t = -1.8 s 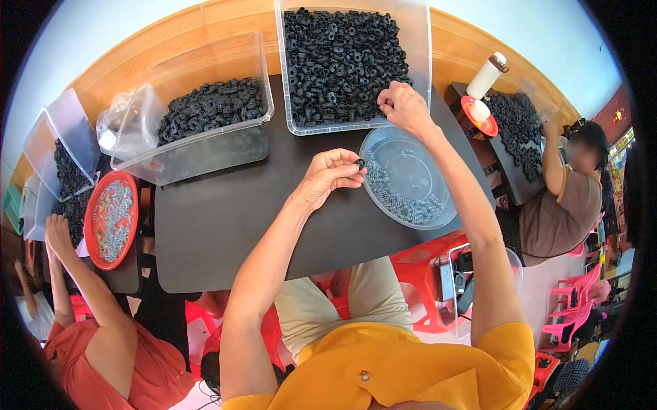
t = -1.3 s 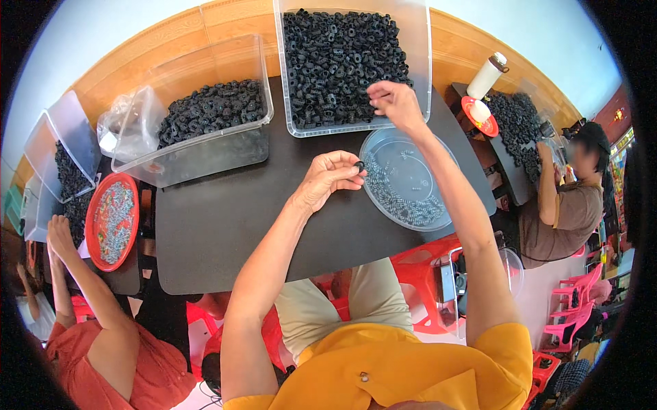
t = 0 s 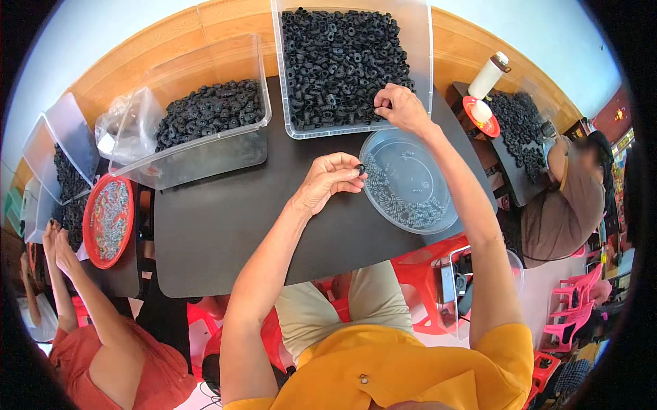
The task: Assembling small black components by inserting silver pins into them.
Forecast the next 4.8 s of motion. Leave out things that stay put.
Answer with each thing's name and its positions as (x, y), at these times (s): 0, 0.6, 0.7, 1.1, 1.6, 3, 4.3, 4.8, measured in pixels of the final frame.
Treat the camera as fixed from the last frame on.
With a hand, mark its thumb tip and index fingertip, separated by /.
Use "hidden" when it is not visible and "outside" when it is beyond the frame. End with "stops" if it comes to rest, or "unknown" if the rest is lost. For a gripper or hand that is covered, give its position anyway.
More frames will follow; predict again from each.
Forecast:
small black plastic ring: (360, 168) (360, 167) (362, 169) (367, 177) (367, 178) (353, 169) hidden (315, 117)
small black plastic component: hidden hidden (375, 157) (373, 176) (373, 178) (358, 168) hidden (318, 118)
left hand: (358, 170)/(359, 166) (357, 169)/(359, 163) (357, 172)/(360, 165) (366, 179)/(367, 172) (368, 181)/(370, 175) (358, 170)/(360, 167) (348, 164)/(348, 162) (311, 124)/(308, 112)
right hand: (381, 111)/(379, 105) (387, 134)/(380, 131) (381, 155)/(374, 150) (380, 174)/(375, 170) (379, 176)/(377, 173) (371, 166)/(366, 162) (353, 173)/(347, 158) (431, 178)/(431, 169)

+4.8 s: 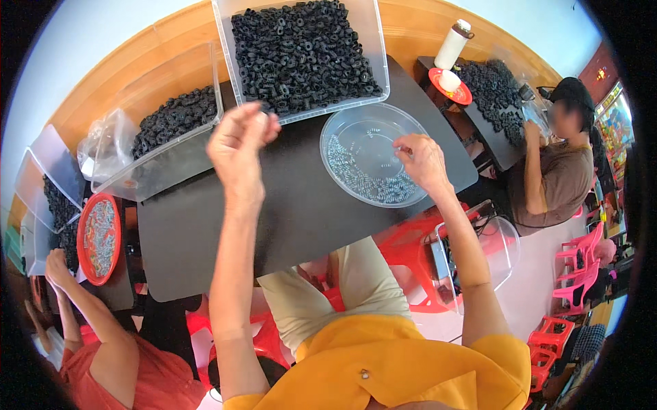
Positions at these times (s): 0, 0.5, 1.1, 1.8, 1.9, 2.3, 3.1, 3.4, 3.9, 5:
left hand: (260, 115)/(257, 104) (220, 90)/(212, 74) (303, 105)/(305, 97) (318, 167)/(318, 154) (319, 167)/(319, 155) (322, 169)/(321, 156) (319, 163)/(317, 153) stops
right hand: (400, 152)/(399, 144) (389, 158)/(390, 155) (400, 153)/(396, 149) (342, 157)/(338, 152) (337, 156)/(333, 151) (335, 157)/(334, 152) (326, 155)/(327, 152) (365, 93)/(363, 89) (358, 93)/(350, 86) (361, 94)/(356, 89)

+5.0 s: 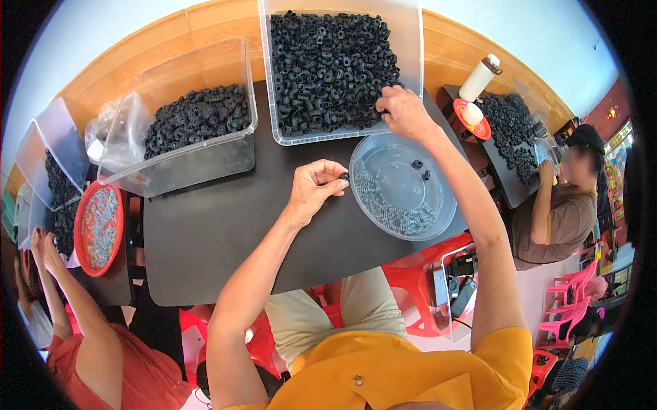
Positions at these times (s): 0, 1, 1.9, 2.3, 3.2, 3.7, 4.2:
small black plastic ring: (344, 177) (350, 179) (353, 183) (356, 184) (358, 187) (346, 182) hidden
small black plastic component: hidden hidden (393, 179) (364, 182) (363, 187) (352, 182) hidden
left hand: (345, 182)/(346, 173) (349, 184)/(351, 174) (352, 188)/(355, 178) (354, 190)/(357, 179) (357, 191)/(358, 183) (349, 184)/(348, 180) (342, 181)/(339, 179)
right hand: (390, 117)/(386, 112) (426, 154)/(432, 161) (399, 175)/(390, 175) (372, 177)/(365, 175) (368, 185)/(367, 183) (360, 181)/(362, 180) (346, 191)/(339, 172)

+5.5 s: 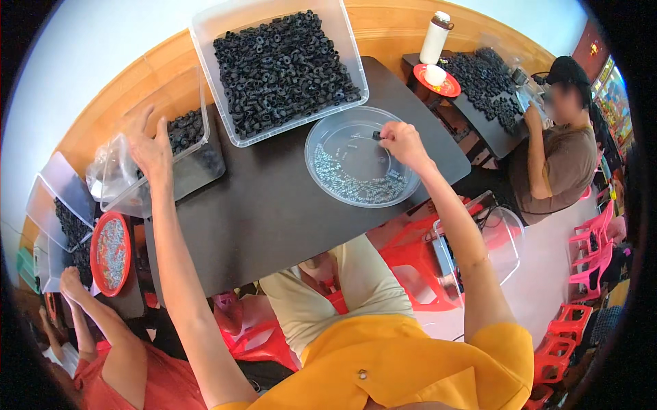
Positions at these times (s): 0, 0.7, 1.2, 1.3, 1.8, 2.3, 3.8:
small black plastic ring: hidden (331, 177) (299, 161) (296, 160) (302, 162) (309, 163) (313, 161)
tiny silver pin: hidden hidden hidden hidden (364, 121) (317, 163) hidden
left hand: (160, 115)/(153, 103) (332, 179)/(332, 170) (290, 158)/(297, 152) (288, 157)/(295, 152) (293, 157)/(301, 155) (301, 161)/(305, 158) (306, 161)/(311, 158)
right hand: (383, 144)/(385, 139) (340, 181)/(339, 164) (364, 136)/(359, 134) (362, 136)/(357, 134) (369, 124)/(366, 120) (327, 162)/(324, 156) (349, 112)/(337, 103)

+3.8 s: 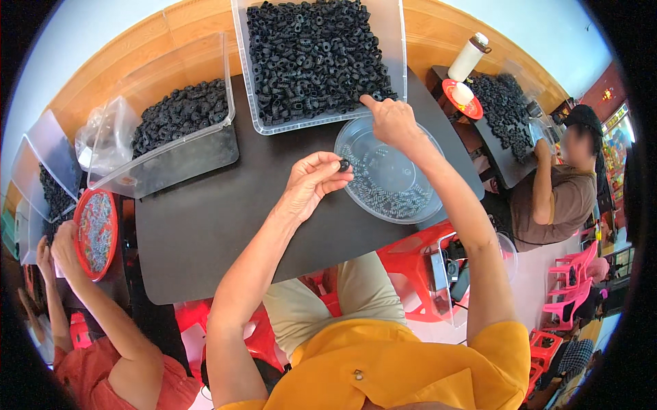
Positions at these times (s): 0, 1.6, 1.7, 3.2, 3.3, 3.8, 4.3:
small black plastic ring: (343, 164) (345, 164) (344, 164) (351, 175) (349, 174) (329, 158) (322, 160)
small black plastic component: hidden (381, 150) (377, 154) (356, 175) (353, 173) (332, 156) hidden
left hand: (335, 162)/(340, 160) (337, 164)/(341, 159) (337, 164)/(341, 158) (349, 177)/(349, 173) (347, 175)/(347, 171) (327, 161)/(325, 161) (322, 160)/(319, 162)
right hand: (381, 117)/(370, 104) (390, 146)/(380, 140) (386, 150)/(376, 144) (361, 176)/(361, 170) (360, 173)/(359, 165) (332, 171)/(332, 147) (326, 167)/(322, 146)

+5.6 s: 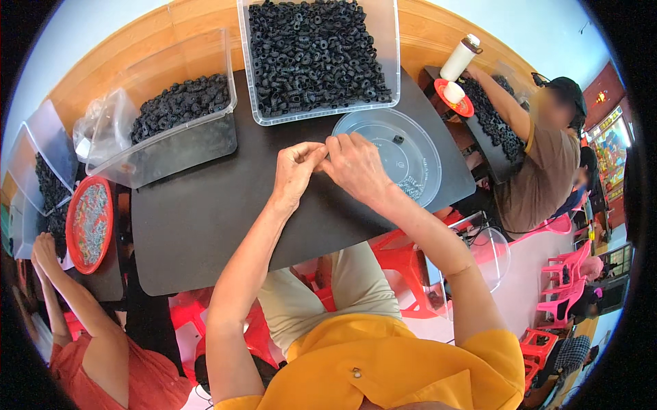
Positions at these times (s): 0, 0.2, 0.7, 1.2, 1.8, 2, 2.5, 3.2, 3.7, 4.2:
small black plastic ring: (398, 139) (398, 139) (398, 139) (397, 140) (377, 148) (369, 152) (344, 162) (343, 154) stops
left hand: (324, 149)/(328, 152) (321, 151)/(328, 159) (322, 151)/(330, 160) (248, 88)/(240, 79) (325, 142)/(327, 130) (351, 167)/(351, 148) (341, 162)/(342, 152) (337, 157)/(342, 146) stops
right hand: (325, 158)/(337, 151) (327, 158)/(338, 151) (325, 161)/(339, 156) (404, 144)/(402, 137) (394, 144)/(392, 140) (364, 158)/(366, 155) (379, 143)/(375, 141) (384, 145)/(382, 142) (380, 154)/(376, 149) (384, 147)/(386, 144)

